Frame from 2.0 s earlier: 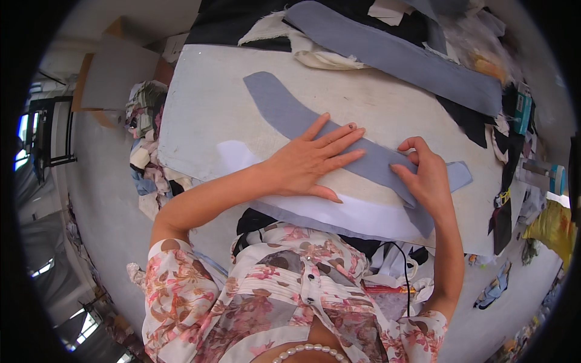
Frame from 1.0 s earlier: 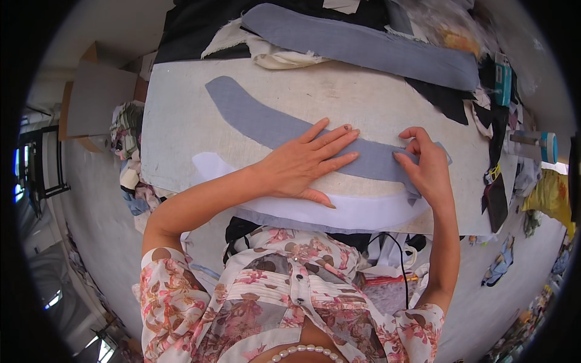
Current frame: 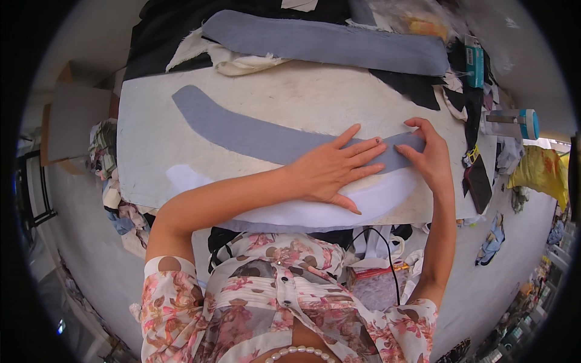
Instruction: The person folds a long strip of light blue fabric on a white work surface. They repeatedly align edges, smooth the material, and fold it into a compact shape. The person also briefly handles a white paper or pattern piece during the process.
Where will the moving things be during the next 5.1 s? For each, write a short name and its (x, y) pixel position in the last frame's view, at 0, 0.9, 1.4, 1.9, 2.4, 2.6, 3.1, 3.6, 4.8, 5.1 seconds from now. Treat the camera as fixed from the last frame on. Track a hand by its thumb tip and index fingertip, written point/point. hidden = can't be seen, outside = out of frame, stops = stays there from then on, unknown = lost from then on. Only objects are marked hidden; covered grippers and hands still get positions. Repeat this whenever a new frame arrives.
blue-gray curved fabric strip: (290, 147) (303, 138) (303, 138) (303, 138) (303, 138) (303, 138) (303, 138) (303, 138) hidden hidden
sheer white interfacing strip: (295, 212) (295, 212) (295, 212) (295, 212) (295, 212) (298, 192) (281, 178) (271, 180) (287, 139) (288, 139)
left hand: (355, 214)/(382, 162) (368, 200)/(387, 151) (250, 173)/(260, 152) (259, 231)/(267, 193) (181, 182)/(178, 167) (198, 179)/(188, 158) (196, 185)/(182, 167) (206, 164)/(223, 147) (197, 111)/(196, 114) (199, 107)/(194, 110)
right hand: (402, 148)/(409, 123) (412, 152)/(414, 150) (357, 192)/(356, 185) (386, 174)/(386, 172) (222, 193)/(222, 185) (221, 184)/(221, 182) (242, 158)/(242, 157) (238, 197)/(226, 140) (365, 161)/(365, 140) (361, 157)/(361, 137)

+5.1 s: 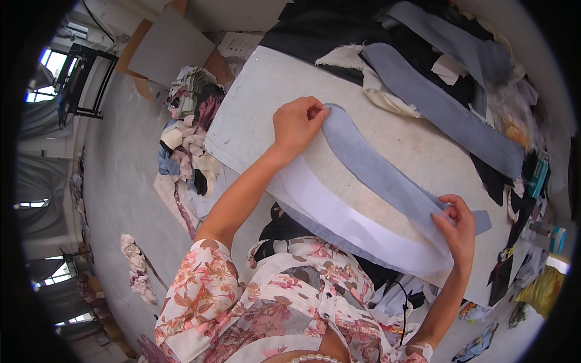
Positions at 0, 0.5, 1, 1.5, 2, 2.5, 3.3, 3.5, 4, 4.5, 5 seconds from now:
sheer white interfacing strip: (381, 177) (383, 179) (385, 180) (409, 195) (410, 196) (404, 193) (408, 192) (408, 192) (404, 190) (398, 185) (398, 185)
left hand: (326, 111)/(319, 111) (349, 150)/(356, 118) (359, 193)/(375, 147) (358, 205)/(378, 159) (365, 218)/(389, 173) (369, 227)/(394, 180) (383, 247)/(421, 208) (385, 246)/(422, 207) (398, 254)/(434, 220) stops
right hand: (435, 218)/(442, 203) (435, 214)/(441, 199) (436, 211)/(444, 194) (428, 204)/(441, 189) (436, 210)/(448, 196) (461, 225)/(472, 208) (469, 224)/(481, 210) (468, 219)/(481, 206) (475, 227)/(488, 214) (483, 224)/(490, 221) (494, 198)/(489, 203)

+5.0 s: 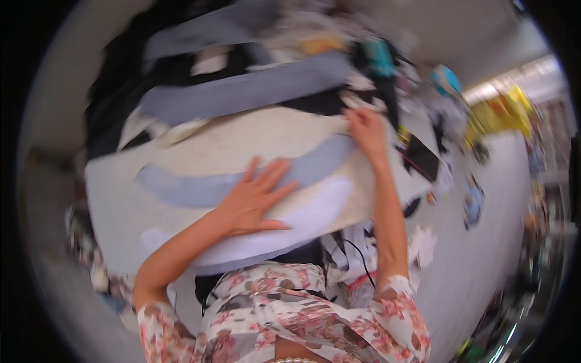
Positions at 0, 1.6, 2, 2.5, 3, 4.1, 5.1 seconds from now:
blue-gray curved fabric strip: (247, 91) (249, 88) (259, 205) (238, 186) (233, 185) (243, 189) (244, 187)
left hand: (287, 232)/(293, 183) (152, 88)/(163, 89) (163, 195)/(168, 193) (150, 172)/(150, 173) (151, 172)/(145, 169) (233, 232)/(215, 180) (259, 236)/(258, 183)
right hand: (345, 113)/(345, 121) (300, 93)/(302, 82) (329, 217)/(337, 198) (280, 199)/(284, 180) (278, 192)/(280, 175) (282, 178)/(282, 162) (311, 171)/(310, 152)

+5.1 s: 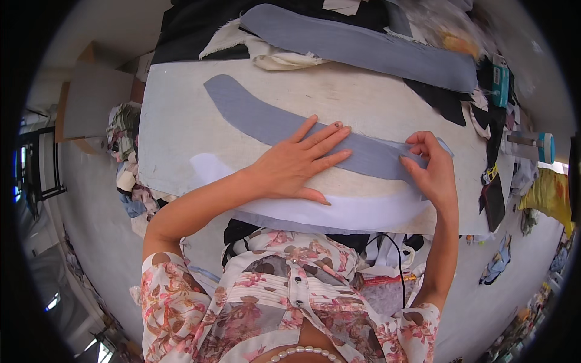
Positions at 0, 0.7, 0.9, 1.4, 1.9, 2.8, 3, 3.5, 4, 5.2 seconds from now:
blue-gray curved fabric strip: (331, 147) (320, 141) (316, 140) (343, 118) stops
left hand: (326, 205)/(349, 150) (361, 215)/(391, 165) (361, 216)/(390, 164) (362, 218)/(389, 166) (379, 209)/(398, 158) (343, 162)/(368, 139) (327, 166)/(351, 144) (312, 169)/(332, 147) (257, 181)/(271, 172) (208, 177)/(204, 162)
right hand: (405, 162)/(412, 143) (424, 165)/(431, 144) (436, 159)/(444, 139) (450, 151)/(458, 140) (436, 160)/(436, 154) (404, 189)/(422, 186) (405, 186)/(423, 183) (403, 184)/(412, 179) (408, 197)/(416, 184) (242, 183)/(243, 174)

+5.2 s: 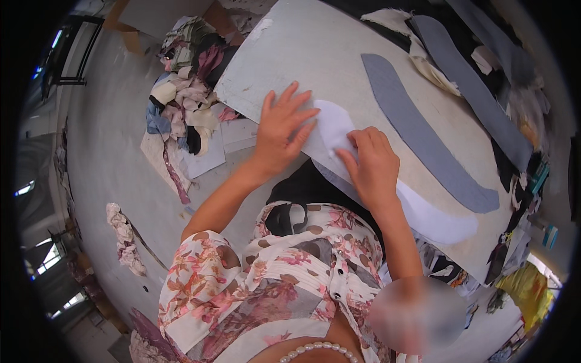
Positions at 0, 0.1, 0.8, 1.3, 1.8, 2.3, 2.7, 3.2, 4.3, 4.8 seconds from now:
sheer white interfacing strip: (396, 192) (397, 191) (398, 170) (383, 165) (386, 162) (404, 158) (428, 182) (410, 141) (413, 138) (423, 152)
left hand: (309, 127)/(315, 111) (319, 132)/(323, 113) (345, 150)/(347, 134) (351, 137)/(339, 138) (356, 149)/(365, 149) (396, 94)/(406, 92) (410, 114)/(409, 111) (368, 64)/(360, 63) (385, 123)/(393, 77) (398, 177)/(420, 130)
right hand: (344, 150)/(352, 143) (345, 145)/(351, 143) (407, 140)/(411, 137) (391, 141)/(390, 141) (404, 152)/(408, 147) (430, 197)/(427, 159) (467, 252)/(481, 227) (451, 200)/(461, 176) (456, 183)/(465, 162) (455, 185)/(467, 162)

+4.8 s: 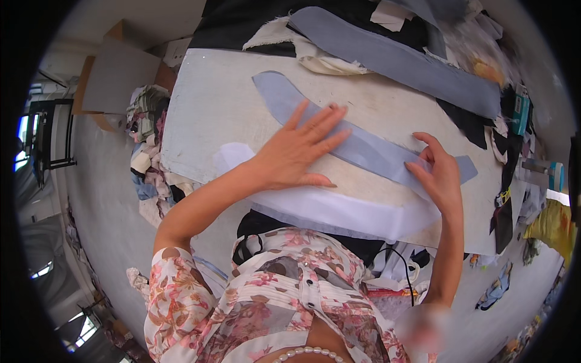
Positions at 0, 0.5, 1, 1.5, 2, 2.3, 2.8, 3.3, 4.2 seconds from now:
blue-gray curved fabric strip: (401, 60) (401, 60) (401, 60) (401, 60) (401, 60) (401, 60) (401, 60) (409, 68) (424, 51)
left hand: (332, 186)/(343, 128) (351, 204)/(373, 145) unknown
right hand: (411, 168)/(416, 137) (425, 166)/(433, 137) (441, 165)/(452, 139) (455, 169)/(468, 146) (470, 167)/(486, 152) (467, 149)/(461, 149) (459, 123)/(459, 119) (334, 27)/(337, 24) (475, 99)/(476, 84)

